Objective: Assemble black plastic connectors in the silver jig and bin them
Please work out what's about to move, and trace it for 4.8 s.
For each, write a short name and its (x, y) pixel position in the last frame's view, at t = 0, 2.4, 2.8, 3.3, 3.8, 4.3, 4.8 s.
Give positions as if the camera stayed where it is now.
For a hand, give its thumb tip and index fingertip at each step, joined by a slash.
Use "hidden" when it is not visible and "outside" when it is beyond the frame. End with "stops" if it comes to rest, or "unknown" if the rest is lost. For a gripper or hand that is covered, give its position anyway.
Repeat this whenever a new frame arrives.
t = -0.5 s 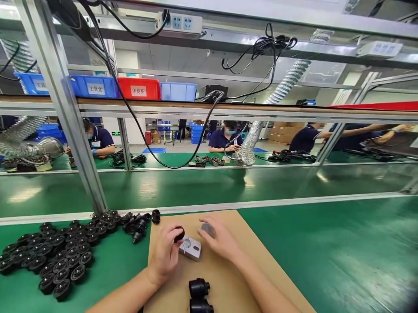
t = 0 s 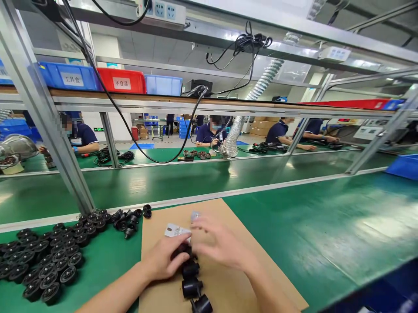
pile of round black caps: (51, 255) (51, 255) (51, 255) (51, 255) (53, 257) (39, 262) (53, 253)
left hand: (185, 254)/(192, 235) (182, 241)/(185, 241) (165, 268)/(171, 259) outside/(6, 272) (31, 266)/(47, 258) (83, 252)/(85, 251) (6, 234)/(6, 232)

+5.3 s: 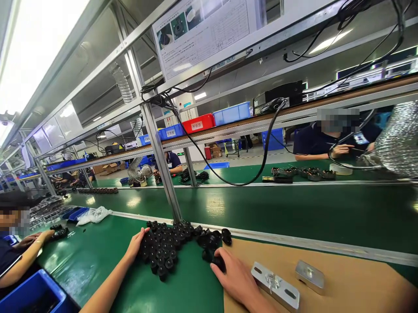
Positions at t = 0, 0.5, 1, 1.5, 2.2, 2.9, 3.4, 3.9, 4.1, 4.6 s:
silver slotted jig: (275, 285) (275, 285) (275, 285) (275, 285) (275, 285) (275, 285) (273, 295) (271, 307) outside outside
black connector housing: (219, 263) (218, 264) (219, 265) (218, 264) (224, 264) (244, 271) (258, 276) (268, 286) (264, 288) (261, 284)
round black connector cap: hidden hidden hidden hidden hidden hidden (237, 285) (234, 284) (237, 281) (251, 287)
pile of round black caps: (163, 245) (172, 253) (172, 250) (173, 253) (180, 251) (175, 251) stops
left hand: (146, 228)/(150, 229) (156, 236)/(162, 235) (161, 214)/(163, 219) (162, 220)/(168, 219) (179, 292)/(167, 252) unknown

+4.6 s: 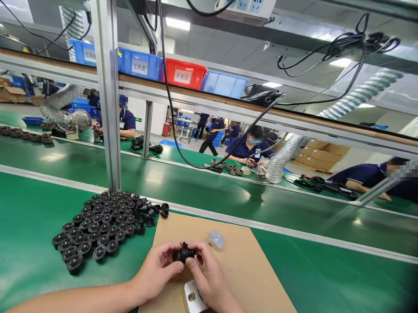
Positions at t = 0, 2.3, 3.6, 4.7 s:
black connector housing: (187, 253) (189, 254) hidden (189, 243)
black connector housing: hidden hidden (162, 213) (203, 235)
left hand: (186, 266)/(186, 251) (178, 258)/(181, 243) (130, 236)/(138, 219) (174, 280)/(174, 266)
right hand: (190, 256)/(187, 249) (184, 259)/(182, 252) (164, 235)/(158, 221) (198, 235)/(195, 225)

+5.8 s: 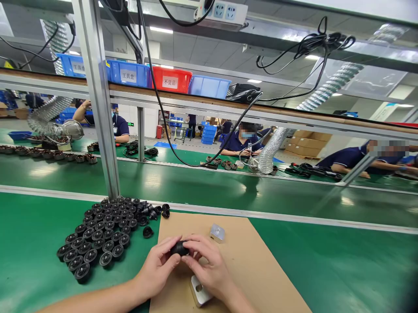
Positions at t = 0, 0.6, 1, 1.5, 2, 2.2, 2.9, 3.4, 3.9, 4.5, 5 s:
black connector housing: (184, 250) (186, 251) (185, 249) (185, 251) (184, 249) (186, 246) (201, 227) (196, 226) stops
black connector housing: hidden hidden hidden hidden hidden hidden hidden hidden hidden (206, 222) (189, 242)
left hand: (180, 254)/(184, 237) (180, 259)/(185, 245) (180, 257)/(184, 243) (181, 259)/(184, 245) (178, 255)/(183, 240) (176, 255)/(182, 236) (154, 247)/(171, 227) (130, 222)/(129, 220) (134, 228)/(134, 217) (167, 263)/(171, 252) (177, 260)/(177, 242)
right hand: (186, 256)/(181, 247) (188, 258)/(184, 248) (191, 256)/(182, 251) (188, 257)/(183, 246) (189, 261)/(183, 245) (188, 251)/(185, 242) (202, 229)/(200, 224) (201, 226)/(197, 220) (140, 241)/(144, 231) (204, 225)/(201, 214) (187, 248)/(183, 236)

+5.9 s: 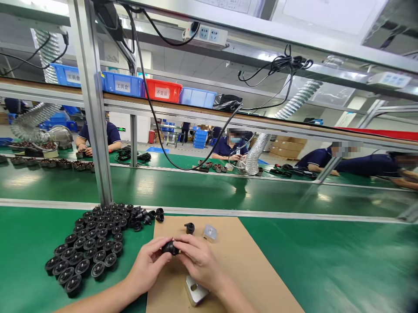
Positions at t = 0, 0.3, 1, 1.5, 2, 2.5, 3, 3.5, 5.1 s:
black connector housing: hidden hidden hidden hidden hidden (159, 217) (159, 217) (158, 214) (199, 233)
left hand: (171, 253)/(175, 240) (172, 252)/(174, 239) (172, 256)/(175, 244) (172, 259)/(175, 247) (171, 259)/(176, 245) (169, 258)/(175, 241) (130, 262)/(142, 244) (98, 274)/(124, 247) unknown
right hand: (181, 252)/(171, 245) (182, 252)/(173, 246) (177, 259)/(174, 246) (179, 257)/(177, 254) (178, 259)/(175, 252) (177, 248)/(180, 254) (177, 247)/(175, 240) (158, 228)/(157, 218) (190, 238)/(191, 227)

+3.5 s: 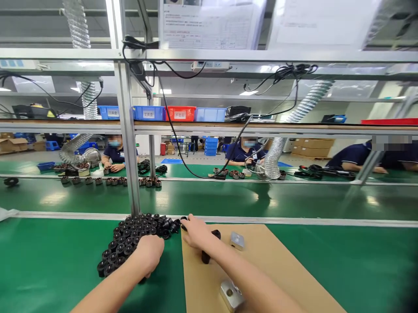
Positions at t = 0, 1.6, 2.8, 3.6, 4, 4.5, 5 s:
black connector housing: (184, 223) (229, 239) (207, 257) (207, 257) (210, 257) (208, 255) (200, 247)
right hand: (185, 237)/(184, 227) (221, 244)/(219, 234) (215, 263)/(207, 258) (219, 266)/(207, 251) (212, 263)/(208, 255) (207, 258)/(206, 253) (200, 246)/(202, 244)

